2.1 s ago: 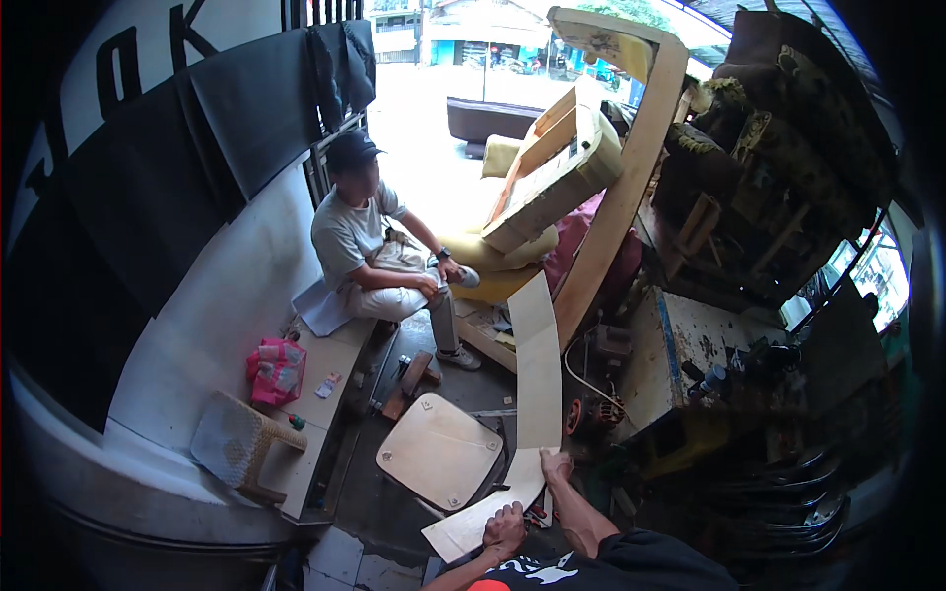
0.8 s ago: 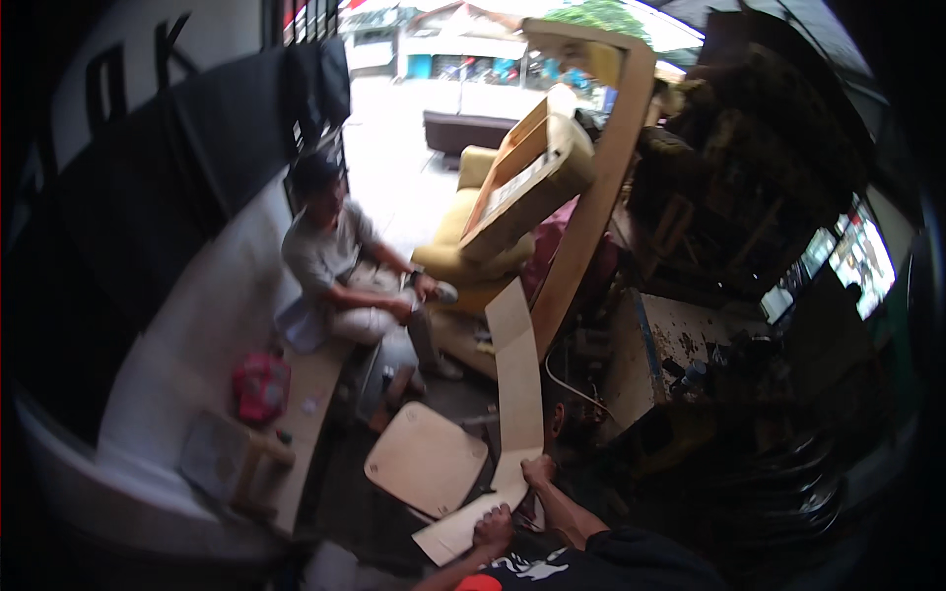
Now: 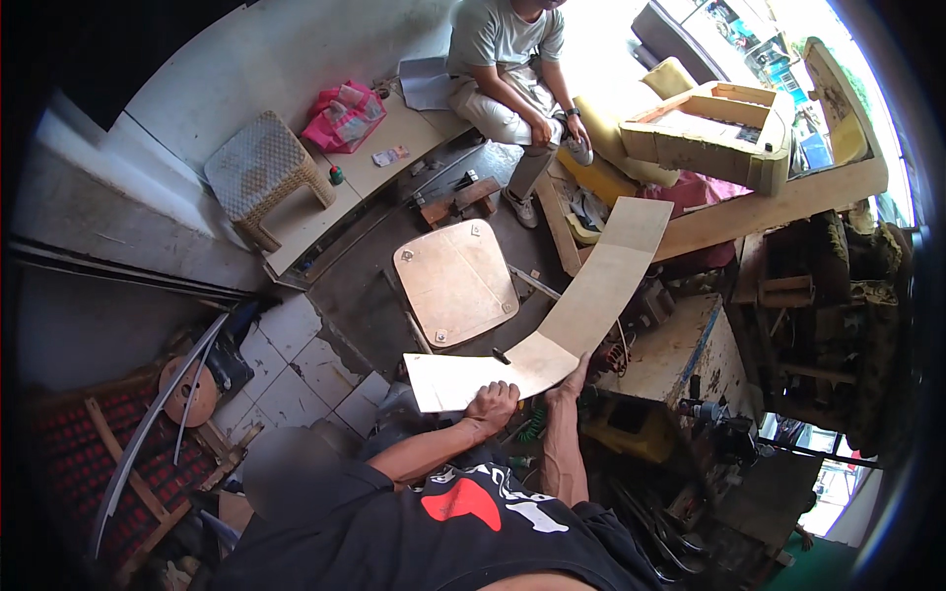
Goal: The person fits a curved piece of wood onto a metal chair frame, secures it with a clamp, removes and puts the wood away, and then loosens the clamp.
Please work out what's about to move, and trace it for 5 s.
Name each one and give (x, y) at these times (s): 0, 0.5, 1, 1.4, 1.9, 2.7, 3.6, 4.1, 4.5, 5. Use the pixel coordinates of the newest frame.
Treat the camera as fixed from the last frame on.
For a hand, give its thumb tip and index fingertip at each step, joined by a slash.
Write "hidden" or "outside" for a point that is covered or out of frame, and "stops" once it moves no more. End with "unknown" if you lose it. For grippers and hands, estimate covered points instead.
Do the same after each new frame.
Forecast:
curved plywood panel: (550, 349) (556, 352) (574, 370) (607, 385) (596, 399) (596, 399) (583, 371) (598, 350) stops
red-handled bar clamp: (501, 358) (501, 358) (501, 358) (501, 358) (501, 358) (501, 358) (494, 371) (470, 359) (483, 366) (478, 368)
left hand: (507, 397)/(507, 393) (502, 396)/(504, 386) (479, 381)/(490, 368) (473, 378)/(484, 357) (382, 422)/(373, 417) (351, 450)/(344, 443) (496, 394)/(503, 367) (493, 385)/(505, 364) (496, 388)/(508, 368) (492, 388)/(501, 370)
right hand: (589, 352)/(570, 341) (497, 425)/(494, 430) (517, 424)/(514, 420) (500, 488)/(497, 486) (468, 501)/(465, 499) (494, 498)/(490, 494) (495, 387)/(502, 380) (468, 375)/(471, 373) (479, 382)/(479, 379) (480, 380)/(480, 376)

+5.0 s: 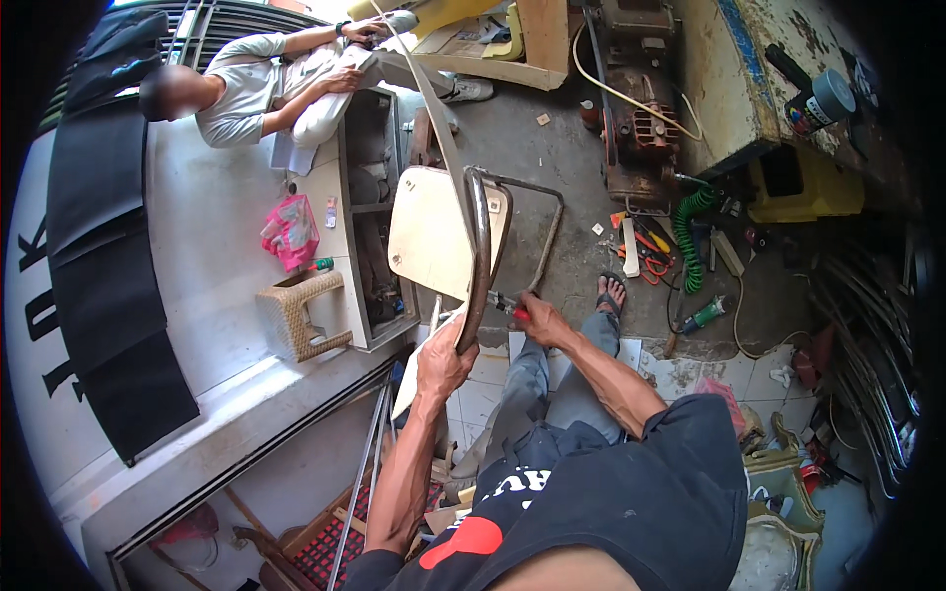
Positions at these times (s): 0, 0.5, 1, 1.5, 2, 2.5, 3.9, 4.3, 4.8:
left hand: (473, 341)/(470, 315) (470, 341)/(468, 310) (470, 339)/(471, 312) (467, 341)/(466, 312) (471, 340)/(466, 318) (470, 332)/(465, 312) (468, 326)/(463, 307) stops

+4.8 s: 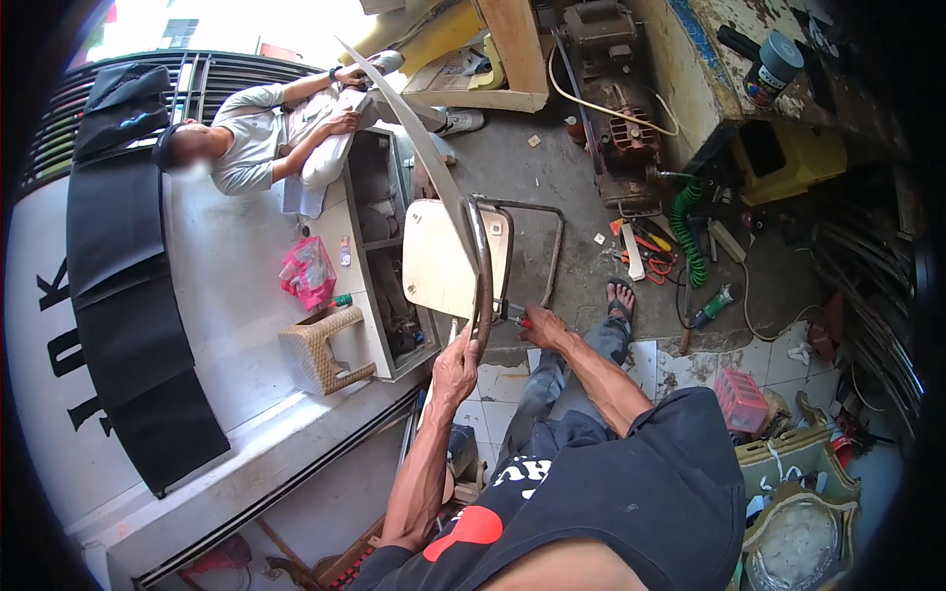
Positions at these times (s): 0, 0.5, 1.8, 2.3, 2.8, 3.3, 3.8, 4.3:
curved plywood panel: (469, 248) (468, 243) (434, 360) (438, 343) (445, 336) (454, 329) stops
red-handled bar clamp: (508, 310) (508, 309) (638, 304) (619, 345) (614, 368) (623, 378) (609, 372) (610, 377)
left hand: (476, 341)/(471, 324) (474, 342)/(469, 328) (410, 407)/(424, 409) (407, 350)/(420, 347) (417, 351)/(421, 345) (424, 344)/(428, 343) stops
right hand: (520, 333)/(526, 319) (521, 327)/(526, 314) (644, 312)/(656, 304) (631, 357)/(649, 352) (623, 374)/(644, 371) (631, 385)/(651, 382) (615, 376)/(635, 372) (615, 384)/(637, 380)

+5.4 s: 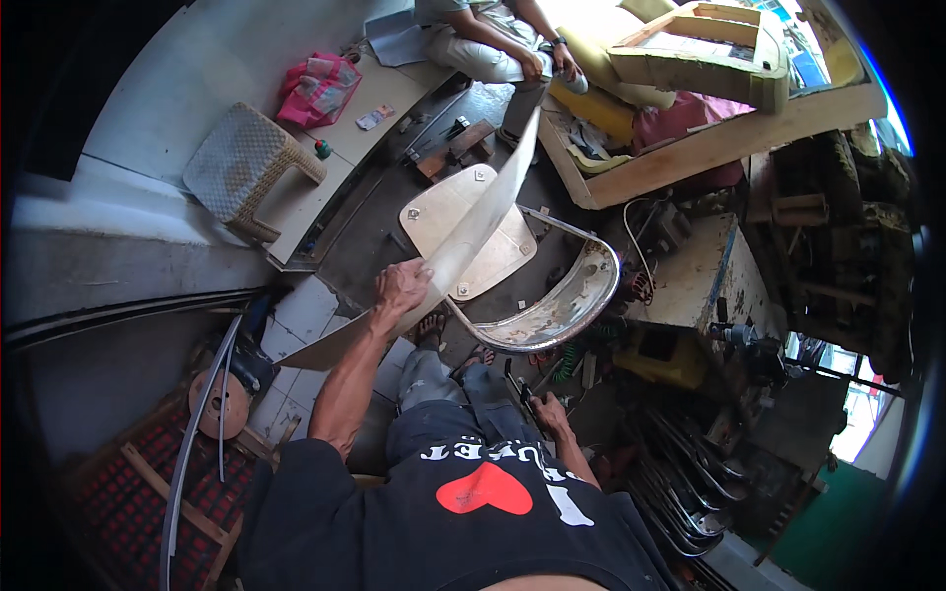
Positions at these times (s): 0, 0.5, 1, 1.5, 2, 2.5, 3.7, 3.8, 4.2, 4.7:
curved plywood panel: (436, 275) (554, 244) (472, 201) (476, 285) (463, 285) (446, 267) (549, 280) (546, 293) (536, 298) (550, 251)
red-handled bar clamp: (522, 393) (532, 402) (552, 407) (568, 374) (563, 367) (565, 363) (550, 379) (550, 381) (560, 380) (556, 374)
left hand: (431, 272)/(423, 266) (522, 246)/(515, 238) (414, 280)/(410, 241) (423, 323)/(416, 312) (418, 318)/(413, 312) (412, 300)/(384, 273) (528, 272)/(530, 243) (528, 282)/(526, 255) (514, 286)/(516, 261) (543, 251)/(547, 236)
right hand: (532, 396)/(541, 401) (538, 409)/(543, 416) (553, 414)/(556, 422) (575, 379)/(581, 382) (571, 367)/(574, 376) (570, 366)/(571, 376) (552, 384)/(555, 388) (553, 384)/(555, 389) (564, 382)/(566, 388) (560, 380)/(561, 386)

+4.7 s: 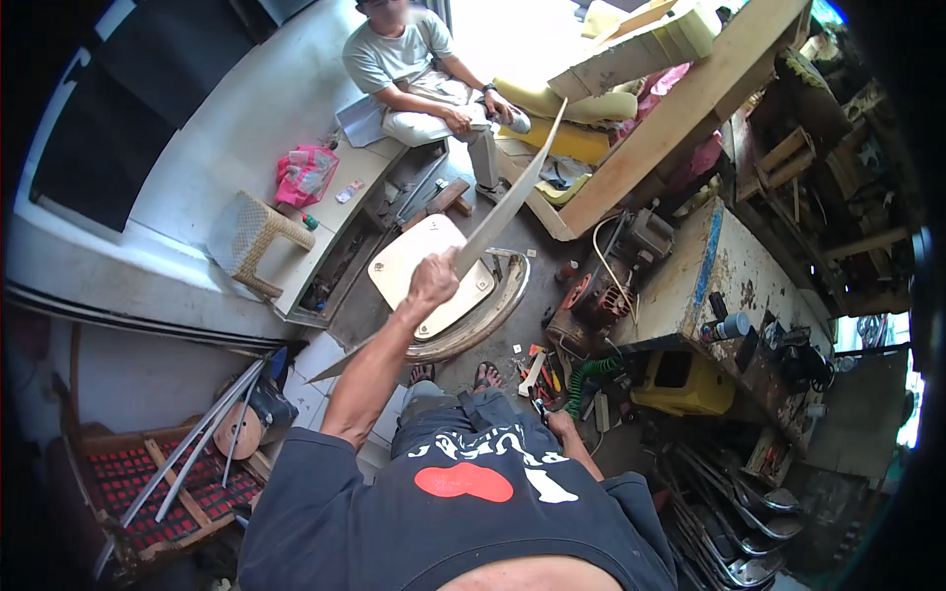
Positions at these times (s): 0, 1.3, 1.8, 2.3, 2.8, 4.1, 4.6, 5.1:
curved plywood panel: (458, 266) (477, 308) (477, 305) (466, 295) (448, 316) (439, 320) (438, 320) (432, 333)
red-handled bar clamp: (540, 408) (558, 398) (580, 256) (555, 252) (539, 275) (563, 270) hidden hidden
left hand: (447, 265)/(456, 253) (492, 338)/(498, 310) (494, 335)/(496, 309) (474, 327)/(460, 302) (442, 348)/(441, 341) (473, 361)/(459, 321) (472, 344)/(460, 316) (460, 344)/(454, 329)
right hand: (543, 413)/(549, 421) (558, 398)/(566, 406) (558, 251)/(559, 256) (530, 257)/(528, 261) (516, 278)/(515, 284) (521, 285)/(551, 275) (526, 283)/(544, 279) (523, 284)/(539, 280)

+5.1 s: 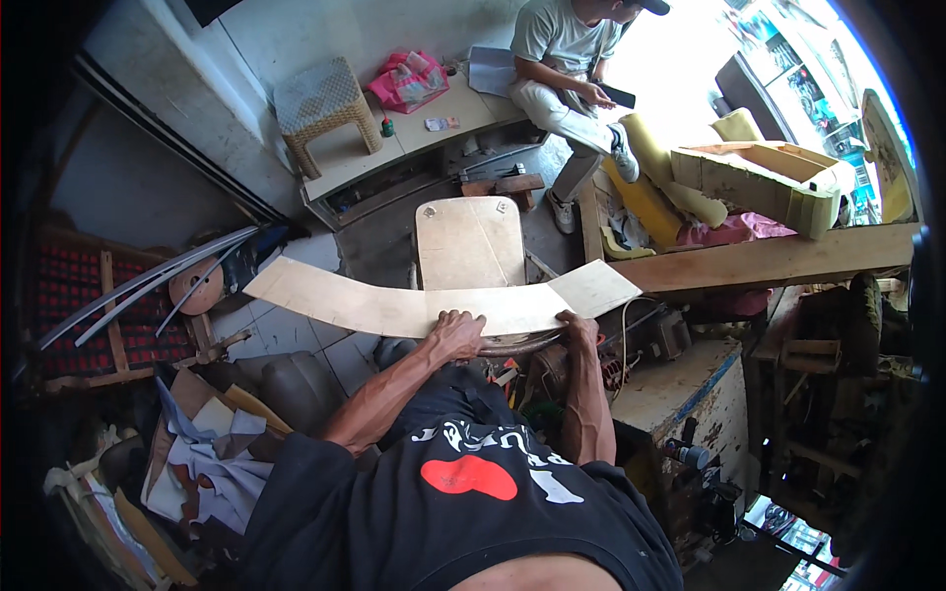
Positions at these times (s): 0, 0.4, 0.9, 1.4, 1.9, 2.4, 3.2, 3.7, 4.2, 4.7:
red-handled bar clamp: hidden hidden hidden hidden hidden (585, 306) (608, 348) (527, 354) (526, 359) (504, 350)
right hand: (556, 315)/(567, 317) (556, 313)/(579, 319) (553, 310)/(571, 308) (557, 313)/(579, 313) (553, 308)/(583, 314) (552, 308)/(576, 317) (579, 365)/(578, 365) (519, 388)/(533, 374) (542, 379)/(541, 374) (513, 366)/(503, 364)

